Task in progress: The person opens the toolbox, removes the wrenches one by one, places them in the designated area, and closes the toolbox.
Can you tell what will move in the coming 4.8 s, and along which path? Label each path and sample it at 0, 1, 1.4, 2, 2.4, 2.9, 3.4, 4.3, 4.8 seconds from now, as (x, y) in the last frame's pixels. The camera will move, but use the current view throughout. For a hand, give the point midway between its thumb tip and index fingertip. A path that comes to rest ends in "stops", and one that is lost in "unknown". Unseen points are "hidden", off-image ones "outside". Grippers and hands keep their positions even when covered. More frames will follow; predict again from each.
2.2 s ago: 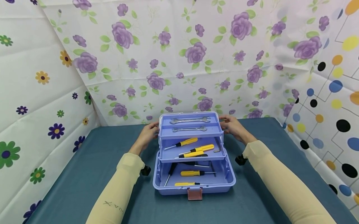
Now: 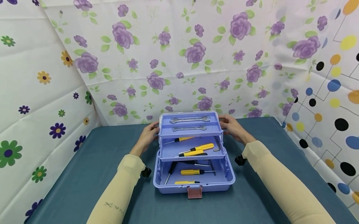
left hand: (158, 124) (157, 124) (155, 122) (154, 120) (153, 120) (151, 119) (154, 123) (160, 153) (154, 150)
right hand: (215, 119) (216, 118) (218, 115) (218, 113) (219, 112) (217, 111) (217, 112) (212, 110) (205, 111)

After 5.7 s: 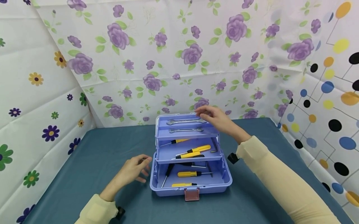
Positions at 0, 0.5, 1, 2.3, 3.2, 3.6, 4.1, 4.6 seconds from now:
right hand: (195, 113) (191, 112) (190, 112) (183, 119) (181, 120) (181, 119) (180, 120) (177, 123)

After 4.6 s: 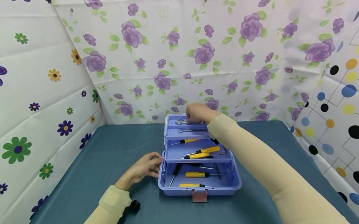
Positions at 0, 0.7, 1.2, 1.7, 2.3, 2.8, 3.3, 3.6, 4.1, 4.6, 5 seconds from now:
large silver open-end wrench: (195, 122) (195, 122) (195, 122) (195, 122) (196, 118) (200, 111) (203, 103) (207, 104) (210, 101) (216, 102) (221, 102)
right hand: (186, 122) (187, 123) (188, 123) (186, 123) (187, 118) (190, 110) (196, 102) (199, 101) (203, 99) (208, 98) (213, 96)

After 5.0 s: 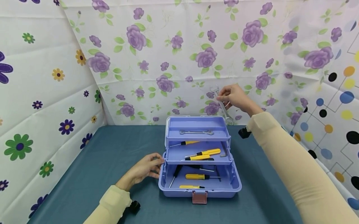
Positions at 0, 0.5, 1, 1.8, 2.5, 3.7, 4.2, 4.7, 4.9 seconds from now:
large silver open-end wrench: (222, 105) (229, 103) (235, 105) (241, 107) (247, 113) (256, 122) (261, 130) (264, 134) (266, 136)
right hand: (214, 99) (222, 95) (227, 97) (233, 99) (239, 105) (247, 115) (251, 124) (254, 127) (256, 129)

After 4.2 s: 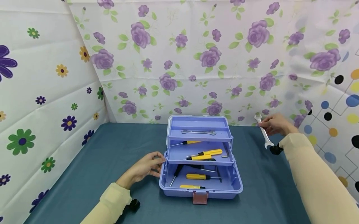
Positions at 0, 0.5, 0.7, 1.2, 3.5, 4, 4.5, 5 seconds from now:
large silver open-end wrench: (264, 131) (267, 136) (269, 138) (273, 147) (274, 150) stops
right hand: (254, 125) (257, 128) (259, 131) (263, 140) (266, 145) (265, 142) (267, 141) (266, 135)

